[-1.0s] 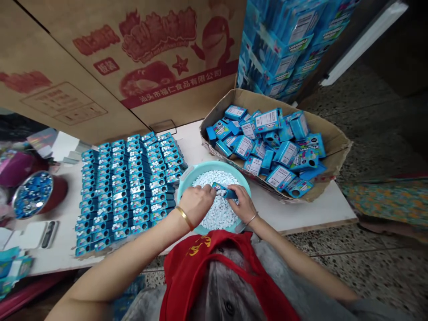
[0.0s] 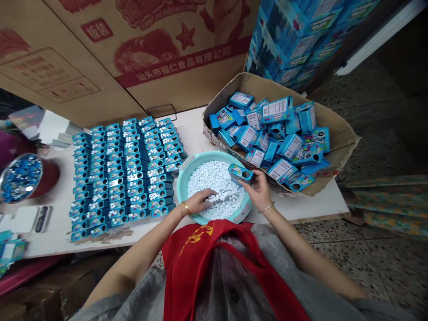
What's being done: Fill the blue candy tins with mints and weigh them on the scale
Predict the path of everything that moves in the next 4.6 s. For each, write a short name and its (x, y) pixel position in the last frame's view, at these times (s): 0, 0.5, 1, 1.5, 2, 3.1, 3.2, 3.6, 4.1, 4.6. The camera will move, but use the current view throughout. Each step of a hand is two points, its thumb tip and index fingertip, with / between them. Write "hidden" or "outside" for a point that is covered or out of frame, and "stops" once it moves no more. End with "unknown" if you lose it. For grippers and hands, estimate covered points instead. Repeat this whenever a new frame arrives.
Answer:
metal scoop: (219, 197) (223, 180) (210, 177) (221, 194) (224, 180) (217, 187) (219, 182) (223, 179) (221, 195) (217, 186)
blue candy tin: (241, 173) (230, 182) (235, 176) (238, 173) (228, 181) (236, 177) (232, 178) (229, 180) (236, 172) (230, 179)
left hand: (212, 204)/(217, 196) (209, 188)/(219, 180) (200, 180)/(205, 177) (214, 199)/(219, 194) (213, 185)/(216, 184) (208, 194)/(212, 188) (206, 189)/(211, 184) (213, 183)/(213, 186) (216, 202)/(221, 199) (206, 193)/(211, 188)
right hand: (241, 183)/(249, 174) (234, 189)/(231, 179) (238, 184)/(240, 174) (240, 182)/(244, 172) (233, 188)/(231, 178) (239, 184)/(240, 175) (237, 186)/(236, 176) (234, 187)/(232, 177) (238, 181)/(242, 172) (236, 187)/(235, 177)

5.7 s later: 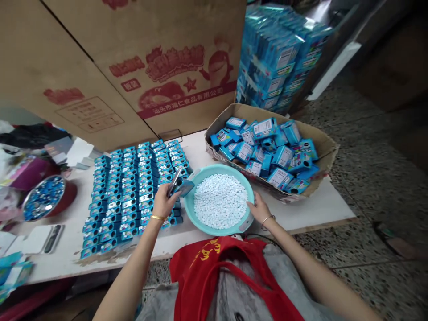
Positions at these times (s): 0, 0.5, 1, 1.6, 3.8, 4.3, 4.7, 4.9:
metal scoop: (175, 182) (183, 181) (223, 192) hidden (242, 210) (245, 200) (253, 200) (236, 186)
teal basin of mints: (219, 200) (233, 209) (239, 202) stops
blue candy tin: (300, 162) (300, 162) (308, 155) (283, 200) hidden (257, 198) (251, 200) (257, 198)
left hand: (181, 191)/(177, 189) (182, 187)/(179, 183) (216, 196)/(220, 193) (230, 215)/(236, 213) (235, 218)/(243, 214) (233, 202)/(239, 200) (244, 201)/(242, 203) (227, 190)/(231, 189)
right hand: (248, 203)/(253, 194) (264, 222)/(267, 218) (298, 157)/(315, 151) (292, 193)/(292, 178) unknown

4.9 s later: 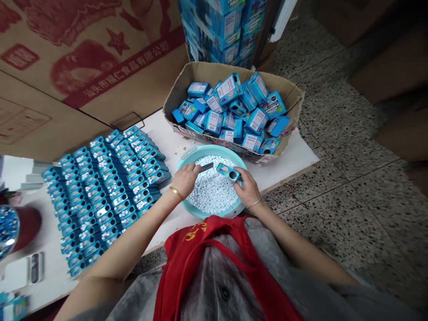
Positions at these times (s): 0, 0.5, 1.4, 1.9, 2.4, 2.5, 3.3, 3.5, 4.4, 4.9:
metal scoop: (205, 168) (215, 188) (221, 177) (212, 176) (220, 191) (217, 187) (218, 175) (204, 175) (212, 187) (209, 181)
blue candy tin: (229, 173) (235, 168) (223, 176) (235, 165) (239, 165) (237, 165) (221, 175) (225, 173) (227, 171) (219, 177)
left hand: (196, 174)/(201, 172) (211, 197)/(218, 192) (211, 182)/(214, 181) (207, 183)/(211, 180) (213, 199)/(218, 191) (210, 196)/(214, 188) (205, 181)/(212, 179) (194, 183)/(200, 179) (206, 195)/(211, 188) (199, 184)/(201, 184)
right hand: (235, 181)/(233, 170) (235, 176)/(240, 165) (229, 183)/(224, 172) (236, 174)/(239, 164) (237, 173)/(243, 162) (236, 174)/(241, 163) (226, 183)/(222, 172) (229, 180)/(227, 170) (229, 177)/(231, 168) (222, 183)/(220, 173)

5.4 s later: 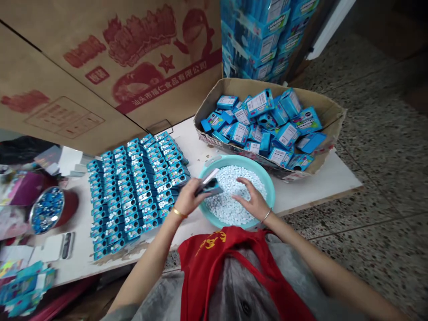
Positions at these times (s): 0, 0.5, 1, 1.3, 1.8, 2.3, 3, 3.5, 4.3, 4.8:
metal scoop: (208, 180) (181, 183) (195, 189) (196, 184) (227, 175) (216, 177) (202, 180) (196, 177) (200, 179) (216, 180)
blue candy tin: (211, 188) (181, 187) stops
blue candy tin: (300, 163) (300, 163) (300, 163) (300, 163) (297, 161) (299, 207) (286, 223) (283, 216) (281, 211) (271, 231)
left hand: (211, 194)/(205, 191) (183, 192)/(180, 190) (197, 195)/(196, 197) (199, 193)/(193, 186) (219, 180)/(224, 178) (229, 195)/(233, 195) (202, 190)/(199, 190) (194, 189)/(190, 190) (199, 189)/(196, 190) (209, 187)/(212, 184)
right hand: (236, 196)/(238, 181) (262, 190)/(271, 179) (258, 184)/(263, 173) (294, 144)/(295, 139) (285, 162)/(289, 160) (310, 196)/(289, 196) (283, 206)/(282, 191) (260, 200)/(259, 198) (262, 197)/(263, 191) (265, 217)/(266, 205)

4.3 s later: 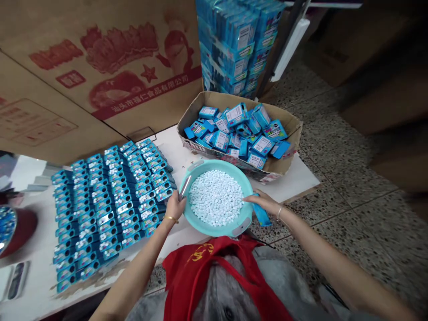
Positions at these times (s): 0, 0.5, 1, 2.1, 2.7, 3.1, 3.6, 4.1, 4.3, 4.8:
metal scoop: (185, 186) (201, 186) (217, 193) (230, 194) (221, 191) (221, 194) (229, 190) (220, 195) (226, 203) (226, 192)
blue candy tin: (261, 211) (253, 230) (254, 220) (233, 195) (250, 186) (248, 186) (231, 191) (242, 188) (245, 185) (232, 191)
left hand: (184, 197)/(182, 198) (194, 194)/(197, 191) (215, 204)/(220, 195) (220, 196)/(224, 193) (217, 197)/(222, 193) (212, 199)/(215, 193) (222, 193)/(221, 195) (216, 200)/(219, 197) (225, 206)/(227, 201) (215, 195)/(217, 195)
right hand: (243, 199)/(244, 193) (246, 218)/(248, 206) (255, 209)/(254, 207) (236, 201)/(231, 189) (250, 194)/(254, 184) (248, 193)/(251, 182) (237, 198)/(232, 186) (245, 194)/(245, 183) (247, 192)/(249, 182) (238, 198)/(233, 186)

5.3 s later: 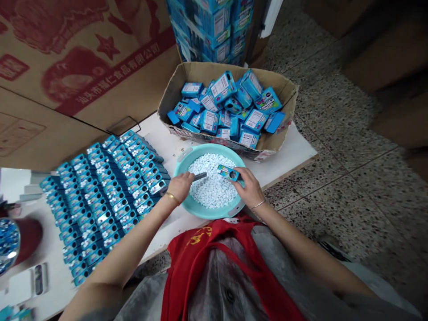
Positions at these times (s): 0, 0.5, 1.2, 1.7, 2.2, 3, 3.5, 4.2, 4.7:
metal scoop: (199, 177) (216, 187) (211, 175) (217, 183) (211, 181) (198, 190) (156, 201) (198, 181) (216, 186)
blue candy tin: (229, 174) (234, 171) (224, 179) (237, 170) (227, 175) (204, 194) (159, 207) (158, 195) (158, 195)
blue candy tin: (235, 128) (235, 128) (235, 128) (235, 128) (235, 128) (235, 128) (231, 129) (239, 158) (246, 172)
left hand: (190, 181)/(194, 181) (210, 193)/(211, 188) (200, 181)/(202, 180) (216, 191)/(219, 187) (202, 189)/(205, 183) (191, 198)/(195, 191) (155, 210)/(154, 205) (192, 188)/(194, 185) (213, 194)/(218, 189)
right hand: (234, 180)/(232, 169) (235, 177)/(237, 167) (229, 184)/(225, 174) (237, 177)/(241, 167) (231, 182)/(228, 171) (202, 199)/(199, 181) (217, 125)/(226, 121) (242, 166)/(244, 154) (250, 176)/(252, 169)

